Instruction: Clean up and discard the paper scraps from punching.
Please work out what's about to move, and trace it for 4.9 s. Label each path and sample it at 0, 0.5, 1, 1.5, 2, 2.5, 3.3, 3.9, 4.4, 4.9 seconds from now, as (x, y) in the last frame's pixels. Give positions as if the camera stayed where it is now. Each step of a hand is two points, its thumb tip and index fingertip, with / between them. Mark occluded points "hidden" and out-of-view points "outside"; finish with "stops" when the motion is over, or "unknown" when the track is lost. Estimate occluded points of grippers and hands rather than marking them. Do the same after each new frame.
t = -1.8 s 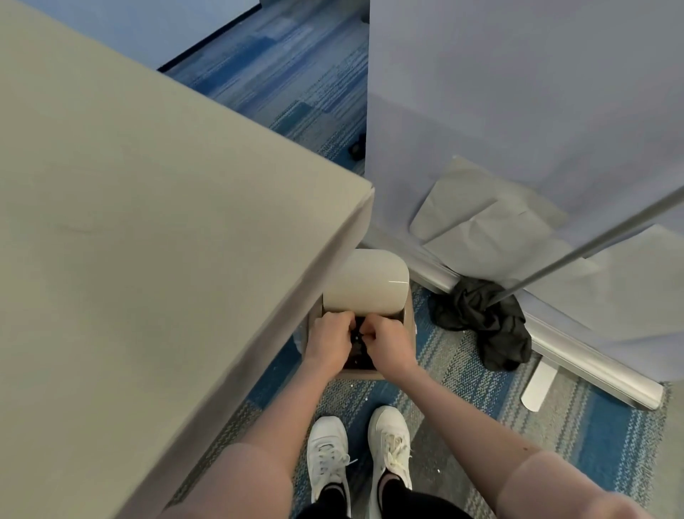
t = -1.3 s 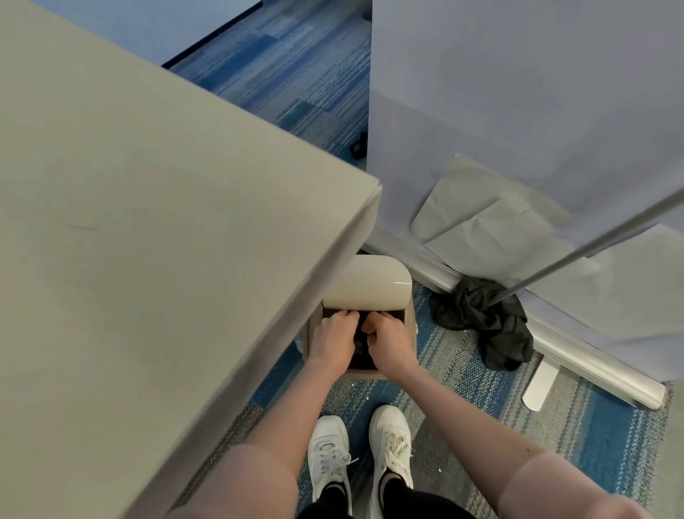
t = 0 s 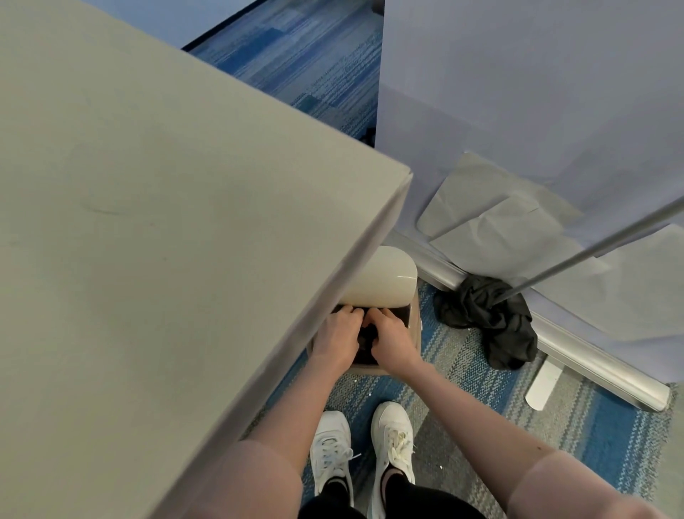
white swing lid of trash bin: (381, 278) (374, 277) (362, 324) (362, 324) hidden hidden hidden hidden hidden hidden
left hand: (348, 324)/(358, 316) (363, 310)/(365, 314) (618, 242)/(563, 294) unknown
right hand: (379, 341)/(365, 326) (373, 318)/(365, 322) (636, 188)/(584, 213) unknown

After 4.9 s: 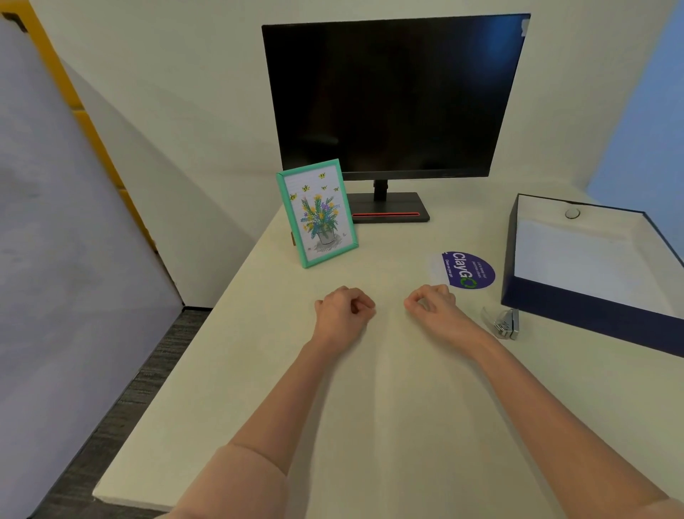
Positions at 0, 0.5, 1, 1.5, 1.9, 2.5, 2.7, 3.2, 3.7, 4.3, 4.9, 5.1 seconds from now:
left hand: (373, 308)/(376, 306) (374, 306)/(377, 309) (379, 304)/(378, 305) (384, 308)/(387, 307) (375, 302)/(379, 303) (370, 305)/(373, 306) (371, 308)/(373, 307) (373, 303)/(377, 304) (332, 281)/(332, 283) outside outside outside
right hand: (407, 302)/(405, 305) (405, 303)/(404, 305) (407, 301)/(405, 303) (406, 301)/(405, 304) (407, 302)/(405, 304) (406, 302)/(405, 305) (406, 303)/(404, 305) (406, 303)/(404, 305) (410, 293)/(409, 298) outside outside outside

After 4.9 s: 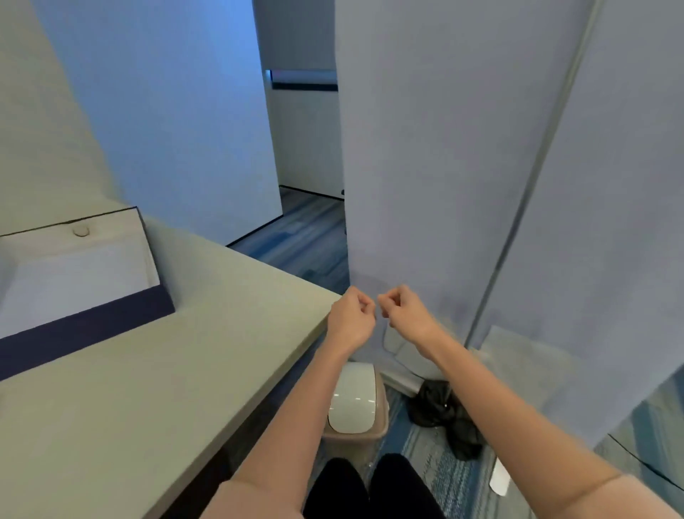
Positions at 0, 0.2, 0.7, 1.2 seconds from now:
white swing lid of trash bin: (354, 397) (354, 397) (354, 397) (354, 379)
left hand: (369, 304)/(370, 305) (367, 352)/(370, 352) (343, 393)/(344, 394) (341, 396)/(348, 396)
right hand: (380, 296)/(382, 302) (380, 336)/(383, 341) (357, 394)/(357, 395) (355, 399)/(351, 402)

